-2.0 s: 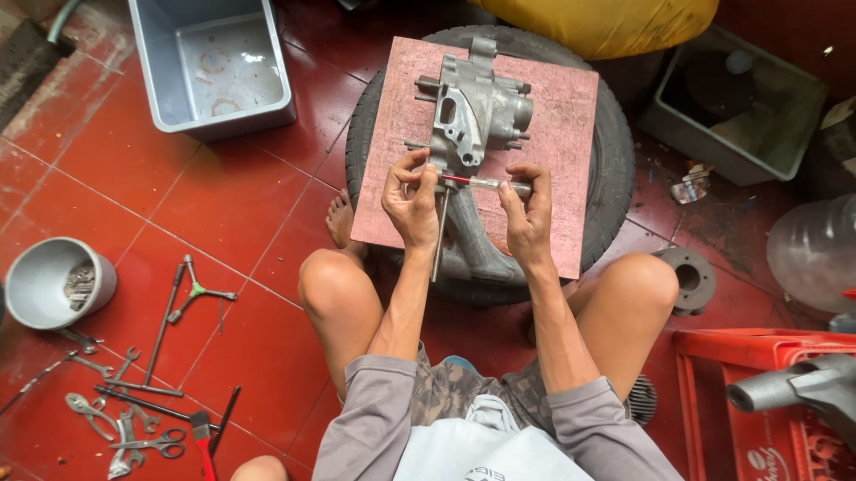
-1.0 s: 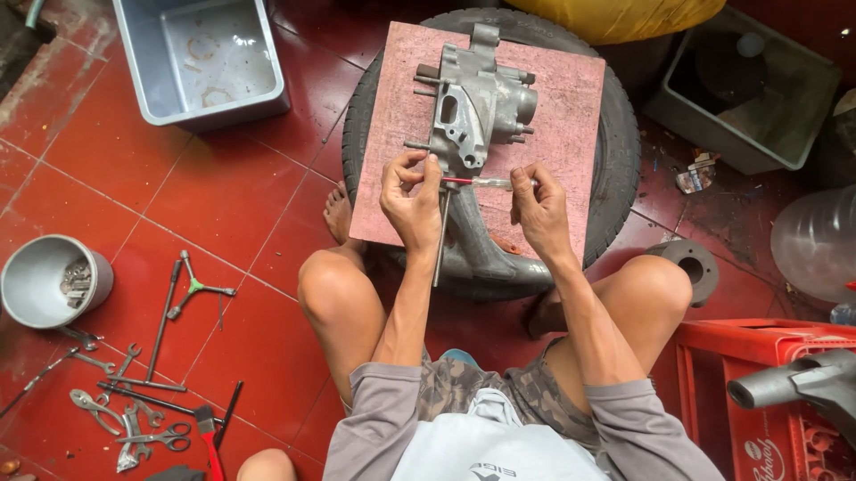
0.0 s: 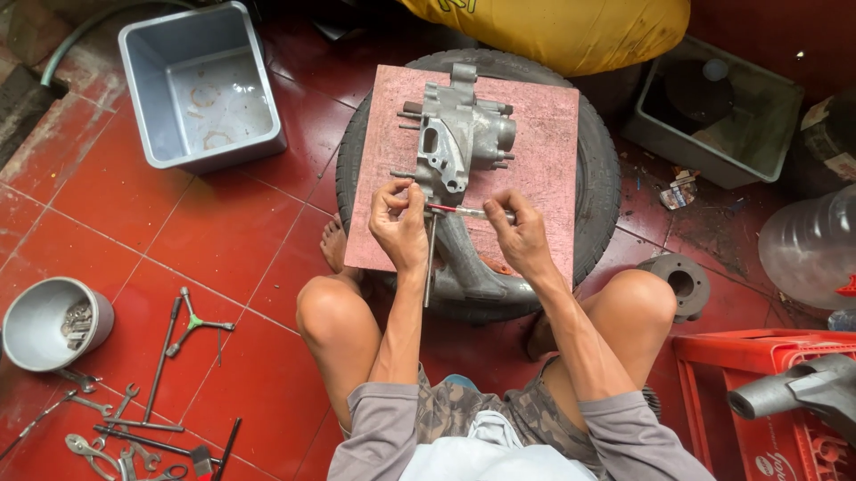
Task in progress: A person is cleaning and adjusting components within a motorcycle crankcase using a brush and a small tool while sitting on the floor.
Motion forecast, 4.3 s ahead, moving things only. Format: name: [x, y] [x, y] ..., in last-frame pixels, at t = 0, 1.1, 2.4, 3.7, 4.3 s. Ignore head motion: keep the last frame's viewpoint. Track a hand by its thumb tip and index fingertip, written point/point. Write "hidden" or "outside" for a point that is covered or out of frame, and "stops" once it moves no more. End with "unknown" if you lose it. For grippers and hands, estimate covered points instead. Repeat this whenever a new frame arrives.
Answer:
small screwdriver with clear handle and red shaft: [471, 212] [470, 207] [472, 211] [470, 207] [488, 202]
right hand: [486, 203]/[485, 210] [484, 207]/[492, 203] [492, 203]/[492, 220] [479, 213]/[492, 204] [501, 202]/[500, 196]

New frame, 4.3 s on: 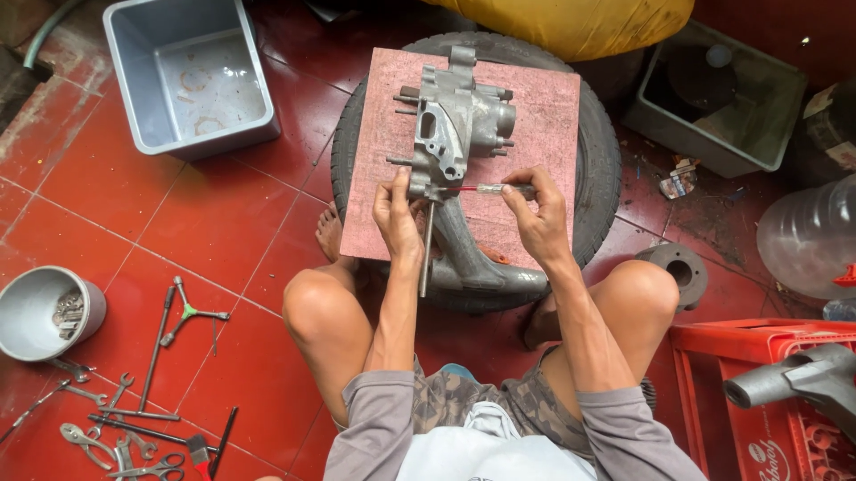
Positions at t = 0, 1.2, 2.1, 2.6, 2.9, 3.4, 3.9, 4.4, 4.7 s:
small screwdriver with clear handle and red shaft: [490, 188] [487, 195] [477, 201] [472, 205] [478, 201] [473, 206] [461, 205] stops
left hand: [404, 168]/[408, 190] [400, 165]/[409, 170] [413, 194]/[417, 199] [415, 192]/[416, 204] [399, 187]/[416, 198] [404, 198]/[406, 200] stops
right hand: [504, 189]/[502, 183] [502, 192]/[503, 193] [489, 196]/[488, 198] [482, 202]/[481, 204] [486, 197]/[485, 200] [480, 203]/[480, 205] [467, 203]/[468, 207] [480, 199]/[483, 201] [480, 195]/[485, 192]

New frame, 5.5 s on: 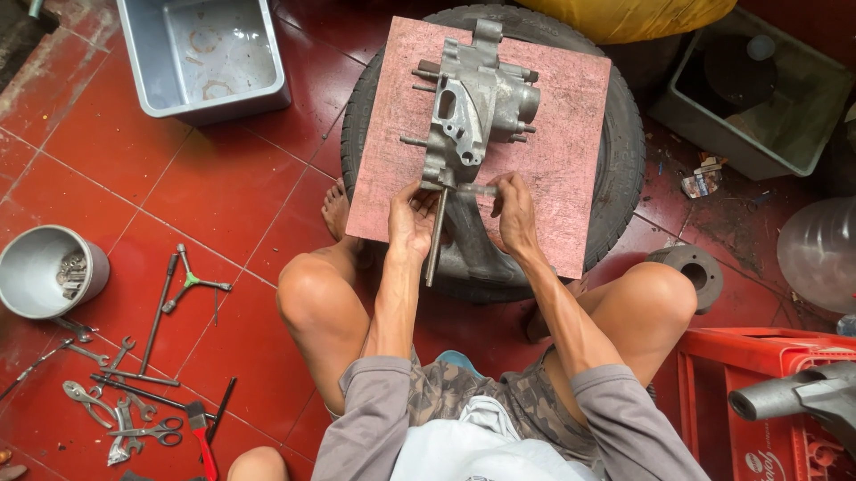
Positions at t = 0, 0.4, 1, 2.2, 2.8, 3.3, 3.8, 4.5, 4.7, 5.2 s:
small screwdriver with clear handle and red shaft: [476, 188] [478, 188] [473, 188] [469, 191] [468, 193] [464, 193] [463, 193] [479, 171] [485, 164] [500, 143]
left hand: [419, 180]/[422, 184] [418, 180]/[423, 184] [417, 179]/[421, 184] [414, 177]/[417, 181] [419, 180]/[420, 183] [417, 179]/[417, 184] [416, 178]/[416, 184] [365, 136]/[393, 130] [411, 110]/[411, 101] [451, 53]/[447, 65]
right hand: [502, 179]/[490, 187] [499, 174]/[498, 174] [487, 179]/[490, 178] [477, 188]/[485, 199] [468, 193]/[475, 190] [467, 195]/[475, 195] [466, 196]/[473, 196] [664, 68]/[647, 68] [531, 117]/[548, 127] [479, 143]/[482, 161]

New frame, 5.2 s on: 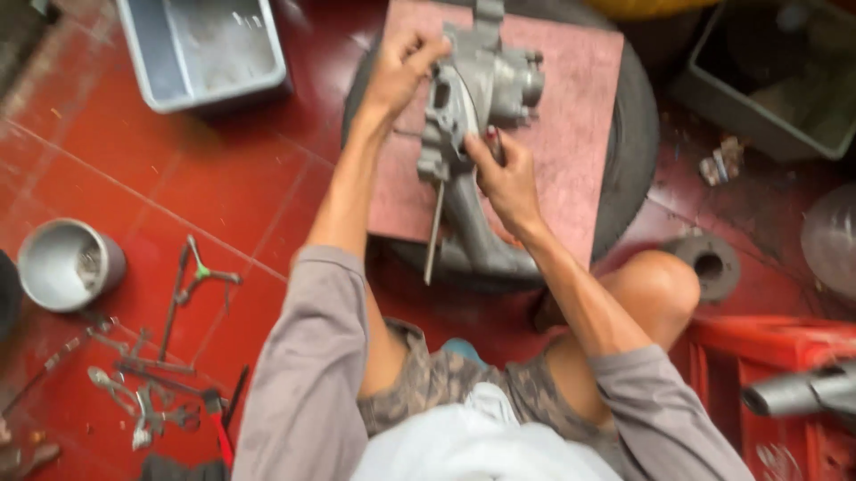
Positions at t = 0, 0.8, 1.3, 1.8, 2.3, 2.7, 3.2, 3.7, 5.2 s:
grey metal motorcycle crankcase: [471, 123] [460, 129] [459, 116] [464, 120] [445, 121] [443, 117] [460, 103] [471, 96] [488, 146]
small screwdriver with clear handle and red shaft: [494, 142] [477, 140] [506, 104] [521, 91] [553, 164] [493, 191] [542, 146] [587, 91] [471, 258]
paintbrush with orange handle: hidden hidden [456, 220] [456, 220] [456, 220] [456, 220] [456, 220] [456, 220] [456, 249]
left hand: [442, 47]/[439, 59] [436, 48]/[445, 62] [412, 55]/[418, 48] [412, 71]/[421, 74] [402, 74]/[363, 56] [415, 19]/[422, 9] [425, 23]/[406, 60] [443, 64]/[425, 30] [511, 120]/[494, 141]
right hand: [472, 142]/[476, 161] [435, 148]/[461, 143] [464, 138]/[488, 121] [483, 124]/[500, 108] [522, 160]/[532, 167] [495, 189]/[504, 180] [538, 128]/[547, 135] [594, 78]/[584, 68] [476, 270]/[473, 229]

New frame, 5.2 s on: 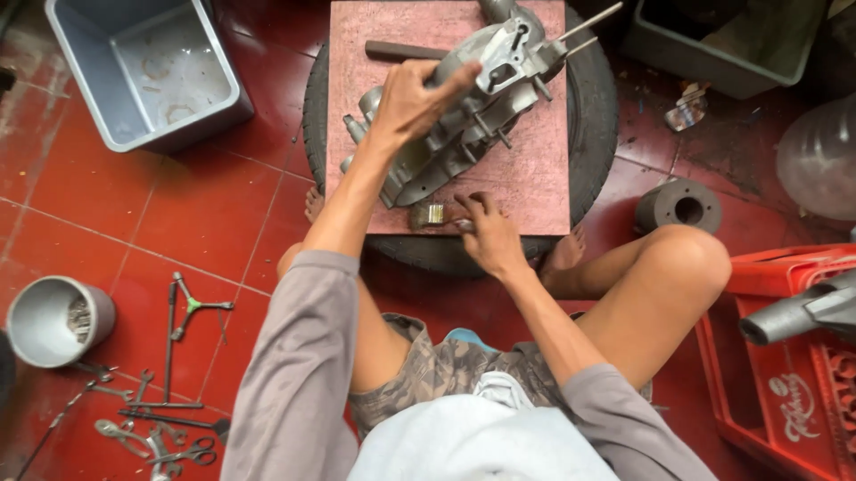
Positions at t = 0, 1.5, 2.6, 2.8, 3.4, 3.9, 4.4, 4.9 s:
grey metal motorcycle crankcase: [455, 107] [450, 83] [427, 91] [427, 91] [427, 91] [447, 78] [447, 84] [435, 97]
small screwdriver with clear handle and red shaft: [464, 224] outside [526, 116] [519, 120] [494, 116] [508, 117] stops
paintbrush with orange handle: [445, 215] [530, 4] [520, 112] [510, 115] [486, 132] [568, 35] [554, 36] outside
left hand: [469, 75]/[461, 102] [436, 48]/[441, 94] [405, 46]/[379, 37] [404, 41]/[370, 13] [427, 31]/[406, 18] [431, 48]/[409, 16] [429, 53]/[422, 36] [406, 49]/[421, 47]
right hand: [470, 235]/[460, 195] [503, 16]/[509, 10] [517, 128]/[525, 123] [513, 128]/[519, 133] [479, 159]/[498, 144] [572, 70]/[595, 56] [541, 45]/[539, 47] [484, 5]/outside

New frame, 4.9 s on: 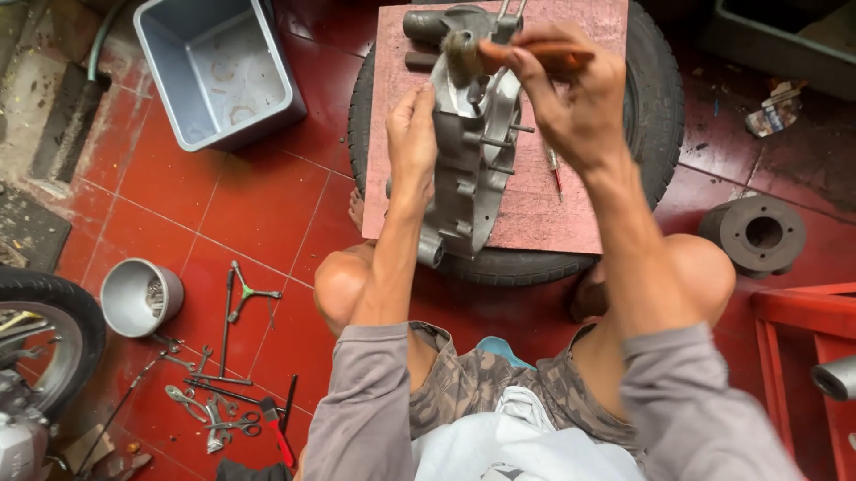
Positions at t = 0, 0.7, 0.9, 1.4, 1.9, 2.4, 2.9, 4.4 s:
grey metal motorcycle crankcase: [461, 131] [444, 129] [445, 134] [445, 133] [450, 131] [449, 128] [451, 132] [453, 138]
paintbrush with orange handle: [515, 55] [457, 95] [460, 122] [489, 185] [467, 209] [446, 222] [473, 296] [503, 196]
left hand: [428, 89]/[446, 83] [382, 72]/[437, 68] [381, 77]/[429, 72] [406, 73]/[423, 66] [414, 76]/[434, 70] [418, 78]/[440, 73] [425, 81]/[443, 80] [494, 113]/[449, 51]
right hand: [505, 57]/[508, 40] [434, 94]/[454, 97] [467, 137]/[469, 127] [484, 176]/[491, 180] [444, 213]/[461, 216] [430, 230]/[445, 236] [474, 305]/[474, 308] [502, 195]/[505, 185]

